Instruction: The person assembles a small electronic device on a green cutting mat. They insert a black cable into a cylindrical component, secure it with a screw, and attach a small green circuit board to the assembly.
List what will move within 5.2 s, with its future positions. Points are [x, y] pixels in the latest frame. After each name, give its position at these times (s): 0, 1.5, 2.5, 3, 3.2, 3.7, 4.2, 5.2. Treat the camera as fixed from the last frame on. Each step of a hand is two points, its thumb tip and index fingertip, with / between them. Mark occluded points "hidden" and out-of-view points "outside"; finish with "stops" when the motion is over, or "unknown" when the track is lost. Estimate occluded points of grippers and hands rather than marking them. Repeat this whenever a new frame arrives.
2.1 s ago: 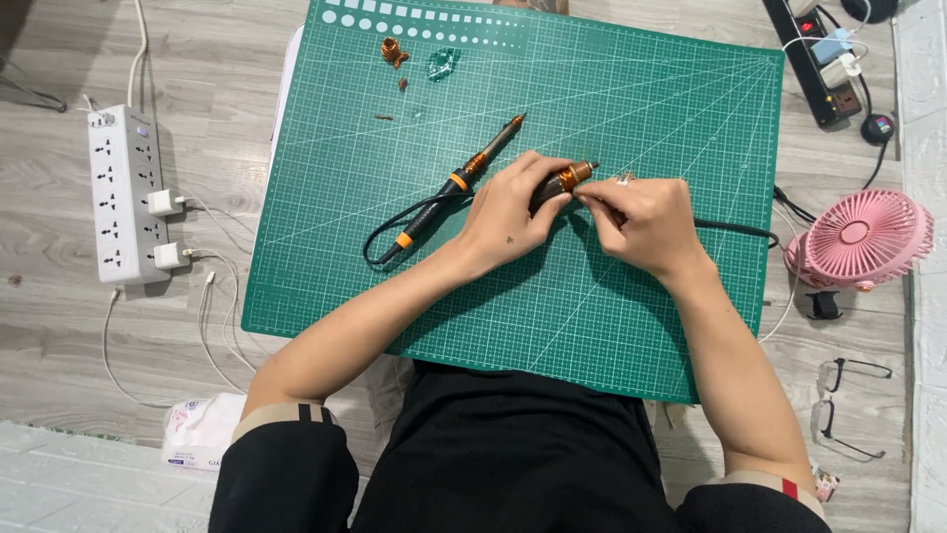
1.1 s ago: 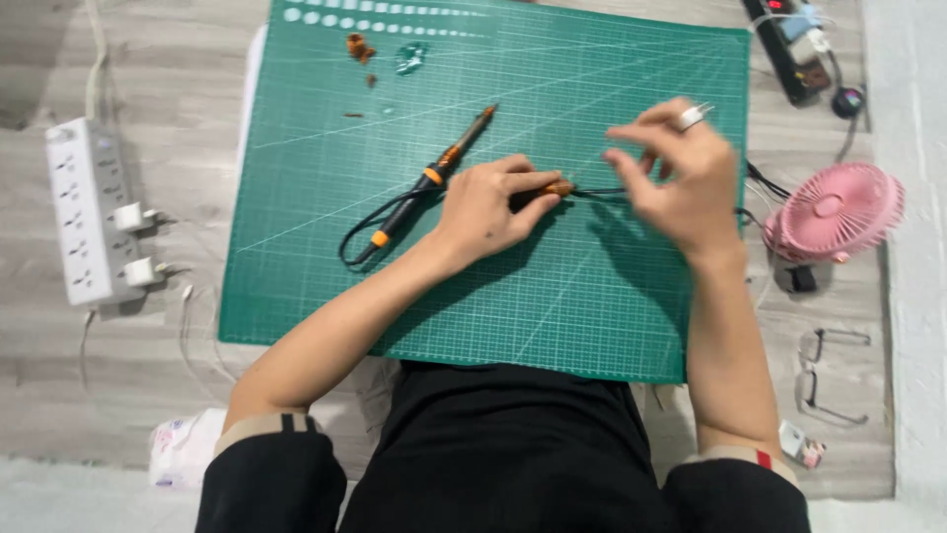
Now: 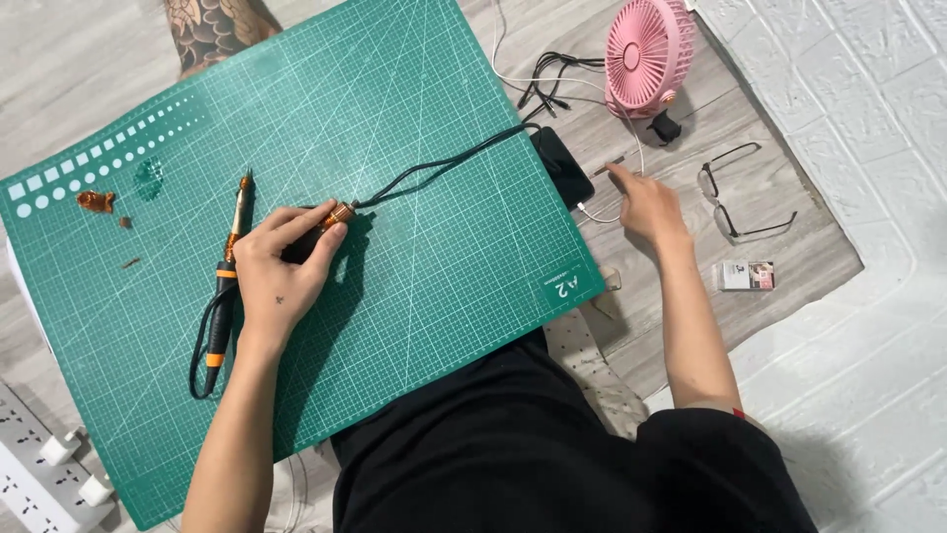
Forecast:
dark cylindrical tool with copper collar and black cable: [314, 230] [319, 233] [306, 253] [295, 232] [288, 213] [305, 236] [326, 245] [273, 221]
left hand: [343, 227]/[336, 203] [344, 229]/[336, 205] [338, 242]/[321, 227] [332, 219]/[316, 197] [294, 205]/[299, 189] [288, 217]/[311, 192] [342, 236]/[353, 220] [288, 210]/[280, 193]
right hand: [630, 199]/[606, 169] [608, 215]/[586, 167] [315, 236]/[303, 241] [319, 188]/[312, 187] [328, 166]/[328, 166] [327, 132]/[326, 136] [337, 147]/[328, 173] [308, 180]/[308, 189]

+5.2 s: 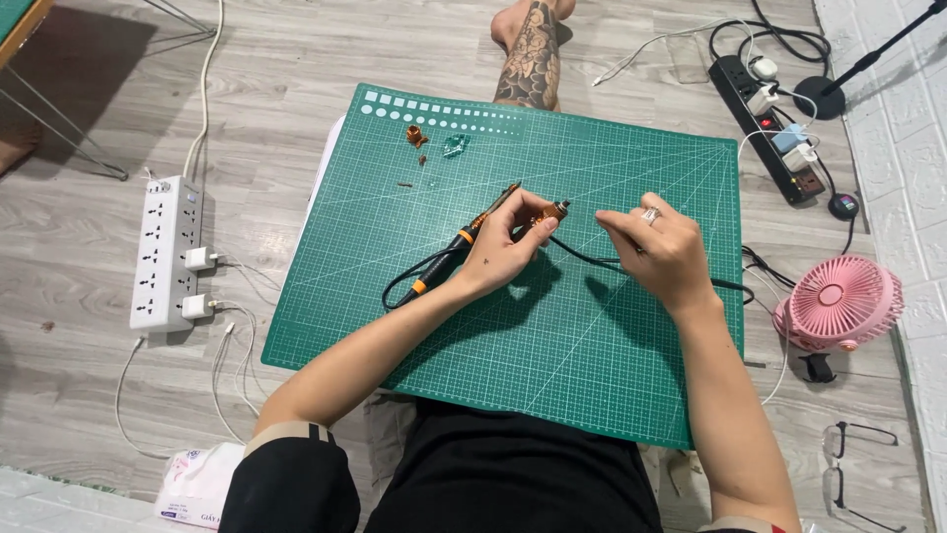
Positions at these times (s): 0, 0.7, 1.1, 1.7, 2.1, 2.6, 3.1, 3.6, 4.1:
dark cylindrical tool with copper collar and black cable: [536, 219] [548, 238] [548, 254] [548, 252] [548, 252] [547, 252] [548, 256] [547, 252] [542, 233]
left hand: [554, 220]/[554, 207] [568, 242]/[574, 224] [576, 260]/[578, 243] [575, 261]/[575, 243] [576, 258]/[581, 242] [572, 259]/[581, 240] [577, 262]/[581, 243] [576, 259]/[582, 240] [568, 234]/[569, 215]
right hand: [603, 212]/[597, 217] [592, 235]/[583, 245] [583, 231]/[586, 240] [589, 231]/[591, 235] [592, 239]/[586, 239] [590, 238]/[581, 235] [588, 239]/[577, 236] stops

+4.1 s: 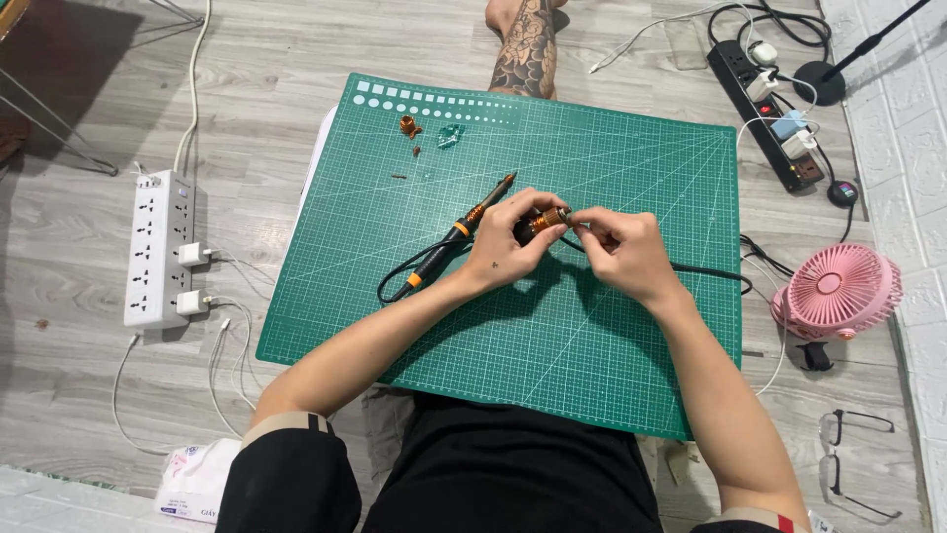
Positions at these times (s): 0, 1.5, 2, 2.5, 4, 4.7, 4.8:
dark cylindrical tool with copper collar and black cable: [539, 224] [552, 242] [554, 250] [553, 247] [545, 233] [547, 247] [547, 247]
left hand: [565, 225]/[566, 205] [565, 253]/[569, 221] [570, 255]/[585, 233] [570, 253]/[581, 238] [563, 234]/[567, 214] [564, 257]/[582, 207] [565, 258]/[581, 208]
right hand: [585, 231]/[568, 226] [588, 227]/[586, 221] [591, 230]/[589, 227] [587, 230]/[581, 229] [591, 234]/[576, 235] [591, 218]/[580, 225] [589, 219]/[579, 219]

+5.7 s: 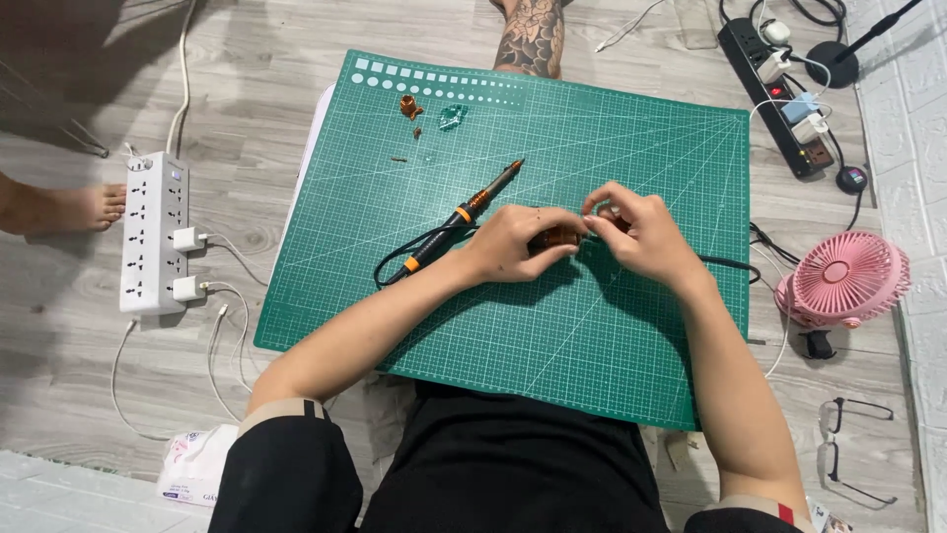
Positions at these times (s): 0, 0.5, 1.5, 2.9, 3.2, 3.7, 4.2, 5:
dark cylindrical tool with copper collar and black cable: [550, 237] [540, 205] [545, 210] [551, 234] [552, 236] [552, 235] [546, 226] [545, 213]
left hand: [574, 247]/[585, 229] [563, 205]/[569, 188] [565, 217]/[573, 189] [566, 246]/[573, 224] [567, 248]/[573, 221] [568, 247]/[583, 224] [565, 233]/[579, 211] [563, 216]/[574, 197]
right hand: [592, 220]/[586, 215] [590, 209]/[577, 212] [600, 213]/[584, 212] [589, 198]/[593, 208] [586, 200]/[592, 209] [588, 201]/[594, 208] [585, 208]/[590, 211] [584, 211]/[586, 215]

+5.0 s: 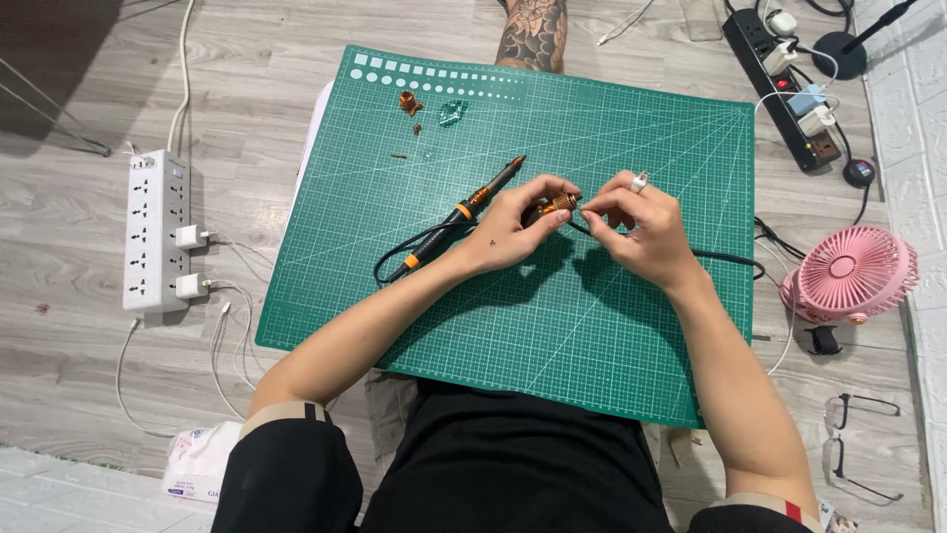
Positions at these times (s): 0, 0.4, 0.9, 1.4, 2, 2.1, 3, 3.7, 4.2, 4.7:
dark cylindrical tool with copper collar and black cable: [546, 210] [547, 216] [548, 221] [547, 224] [550, 232] [550, 232] [549, 232] [550, 235] [546, 228] [547, 227]
left hand: [564, 213]/[575, 194] [567, 221]/[578, 199] [568, 229]/[575, 207] [564, 231]/[571, 209] [560, 240]/[566, 220] [559, 240]/[565, 221] [565, 239]/[570, 220] [567, 247]/[568, 227] [561, 239]/[562, 218] [559, 234]/[560, 219]
right hand: [585, 208]/[587, 212] [586, 207]/[586, 210] [586, 203]/[586, 207] [584, 209]/[585, 212] [585, 227]/[583, 224] [588, 230]/[584, 227] [586, 214]/[586, 215] [586, 203]/[583, 211] [581, 206]/[578, 213] [581, 212]/[575, 213]

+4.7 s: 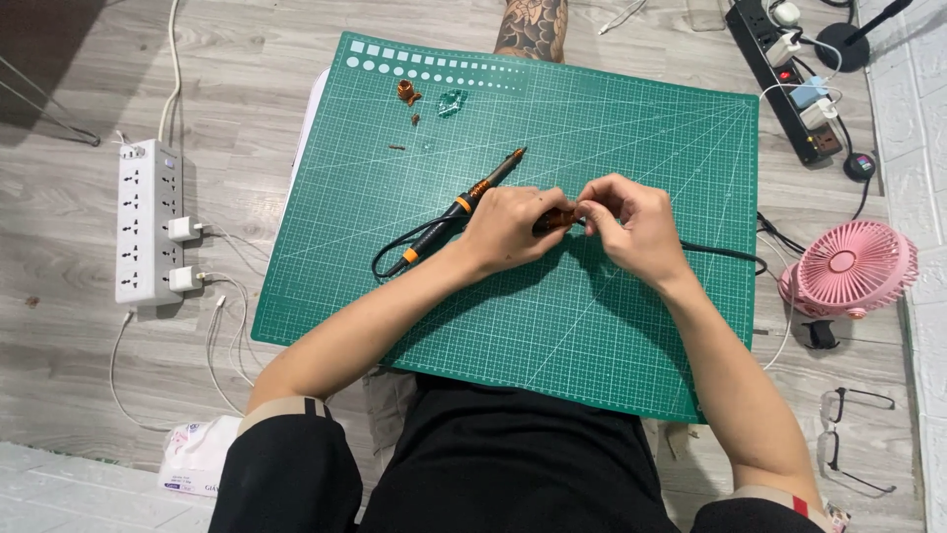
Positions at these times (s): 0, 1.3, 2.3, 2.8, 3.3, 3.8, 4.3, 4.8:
left hand: [562, 226]/[563, 211] [572, 214]/[584, 194] [386, 366]/[394, 354] unknown
right hand: [585, 203]/[579, 205] [586, 209]/[603, 197] [584, 202]/[594, 183] [580, 198]/[588, 177] [579, 202]/[587, 178] [580, 205]/[588, 179] [585, 197]/[587, 184] [582, 213]/[581, 209]

